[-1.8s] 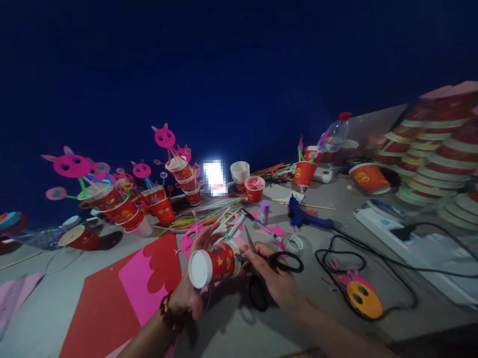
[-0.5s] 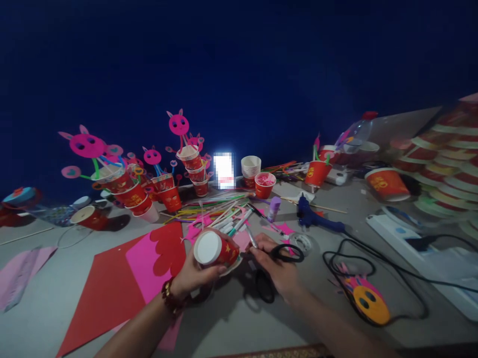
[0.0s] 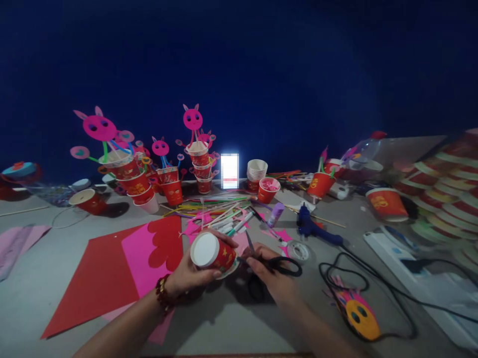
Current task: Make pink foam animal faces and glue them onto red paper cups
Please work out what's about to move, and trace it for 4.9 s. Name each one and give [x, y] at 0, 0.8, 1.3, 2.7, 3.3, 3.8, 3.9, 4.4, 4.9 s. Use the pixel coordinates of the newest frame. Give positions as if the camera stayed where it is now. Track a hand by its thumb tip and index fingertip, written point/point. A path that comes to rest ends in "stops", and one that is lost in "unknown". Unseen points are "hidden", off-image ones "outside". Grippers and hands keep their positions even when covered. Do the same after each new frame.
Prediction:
red paper cup with gold stars: [215, 253] [215, 254] [210, 248] [221, 296] [227, 292] [236, 291] [236, 288] [223, 260] [222, 264]
black-handled scissors: [264, 266] [263, 270] [269, 272] [272, 294] [275, 285] [272, 272] [275, 269] [270, 286] [269, 282]
left hand: [223, 277]/[226, 243] [217, 269]/[224, 245] [207, 246]/[217, 237] [235, 308]/[233, 276] [222, 290]/[230, 296] [237, 294]/[244, 305] [236, 307]/[244, 303] [224, 263]/[232, 267] [229, 257]/[232, 261]
right hand: [247, 256]/[245, 265] [244, 260]/[255, 277] [255, 258]/[253, 272] [251, 271]/[244, 272] [247, 264]/[246, 264] [247, 260]/[249, 260] [248, 259]/[251, 261] [238, 263]/[239, 262] [236, 257]/[237, 262]

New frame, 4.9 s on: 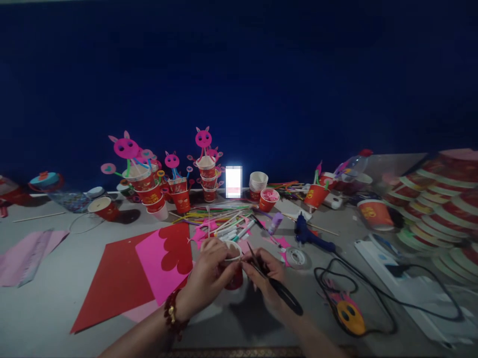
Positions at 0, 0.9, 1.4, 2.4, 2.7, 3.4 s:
red paper cup with gold stars: [232, 266] [233, 273] [230, 262] [227, 252] [232, 261] [231, 257]
black-handled scissors: [270, 281] [267, 277] [272, 270] [277, 279] [280, 277] [263, 287]
left hand: [238, 261]/[240, 264] [236, 252]/[235, 263] [229, 249]/[228, 259] [223, 270]/[232, 269] [217, 250]/[217, 253] [222, 241]/[231, 240]
right hand: [243, 261]/[244, 265] [240, 258]/[241, 263] [247, 247]/[251, 252] [273, 270]/[268, 272] [272, 268]/[268, 267] [247, 268]/[242, 260]

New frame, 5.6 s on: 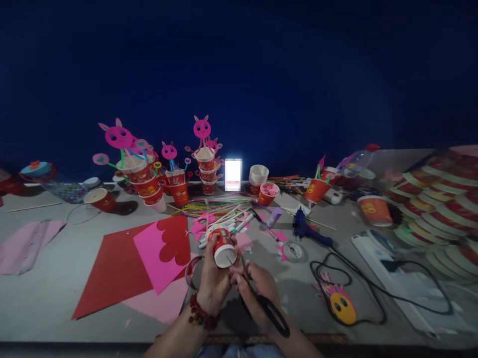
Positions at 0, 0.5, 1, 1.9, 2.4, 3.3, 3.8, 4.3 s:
black-handled scissors: [257, 296] [257, 296] [255, 293] [251, 288] [250, 284] [255, 276] [254, 277] [252, 279]
right hand: [239, 276]/[233, 279] [238, 276]/[233, 280] [237, 272]/[231, 274] [234, 266]/[230, 271] [234, 265]/[237, 275] [239, 258]/[240, 274] [237, 257]/[237, 273] [235, 258]/[236, 273]

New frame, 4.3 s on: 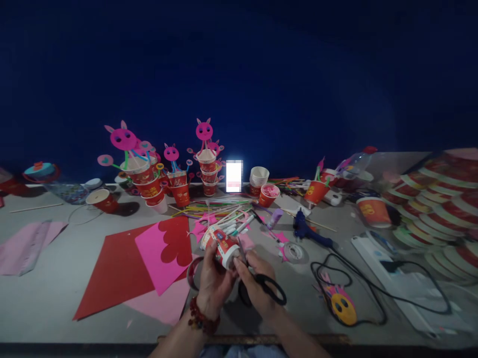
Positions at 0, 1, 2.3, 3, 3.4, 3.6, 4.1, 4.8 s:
black-handled scissors: [254, 278] [254, 280] [253, 278] [256, 276] [256, 279] [257, 279] [257, 280] [274, 278]
left hand: [219, 239]/[225, 237] [220, 238]/[229, 232] [222, 237]/[235, 242] [216, 235]/[230, 234] [219, 236]/[233, 240] [223, 236]/[234, 242] [227, 238]/[234, 243] [215, 231]/[225, 233]
right hand: [237, 258]/[238, 273] [240, 260]/[242, 276] [237, 259]/[242, 275] [240, 260]/[240, 274] [239, 263]/[242, 277] [240, 263]/[243, 278] [239, 263]/[241, 274] [252, 259]/[253, 265]

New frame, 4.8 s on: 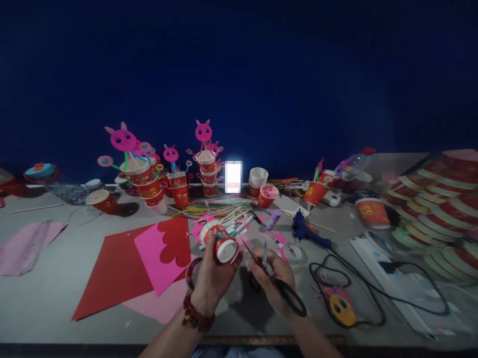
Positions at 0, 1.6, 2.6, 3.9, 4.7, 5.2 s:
red paper cup with gold stars: [220, 243] hidden [239, 278] [193, 249] [202, 253] [209, 256]
black-handled scissors: [271, 278] [267, 269] [275, 268] [254, 259] [259, 260] [264, 260]
right hand: [250, 259]/[251, 266] [244, 253]/[247, 269] [275, 265]/[269, 259] [248, 272]/[239, 266] [253, 273]/[241, 262] [243, 301]/[232, 273]

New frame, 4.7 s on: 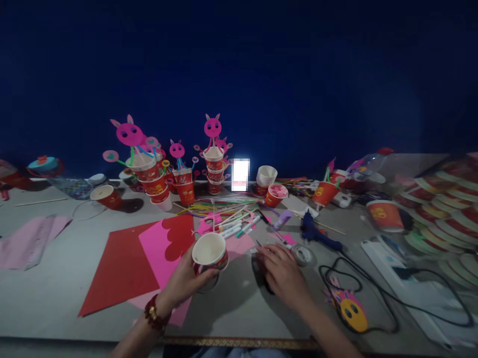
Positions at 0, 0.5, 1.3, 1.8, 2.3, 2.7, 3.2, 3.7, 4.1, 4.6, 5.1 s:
red paper cup with gold stars: [210, 254] [218, 257] [225, 256] [240, 265] [240, 268] [242, 268] [242, 266] [242, 267] [242, 266] [244, 267] [269, 229]
left hand: [215, 266]/[211, 242] [220, 270]/[214, 243] [227, 270]/[223, 243] [238, 277]/[237, 255] [236, 279]/[236, 255] [237, 282]/[238, 250] [232, 288]/[235, 249] [179, 251]/[187, 232] [174, 267]/[173, 243] [218, 298]/[219, 252] [205, 280]/[208, 255]
right hand: [262, 274]/[249, 262] [252, 303]/[240, 274] [263, 286]/[254, 264] [260, 308]/[249, 290] [271, 286]/[262, 272] [254, 285]/[249, 258] [252, 280]/[246, 258] [262, 270]/[254, 268] [260, 271]/[253, 260] [245, 277]/[247, 248] [265, 236]/[278, 223]

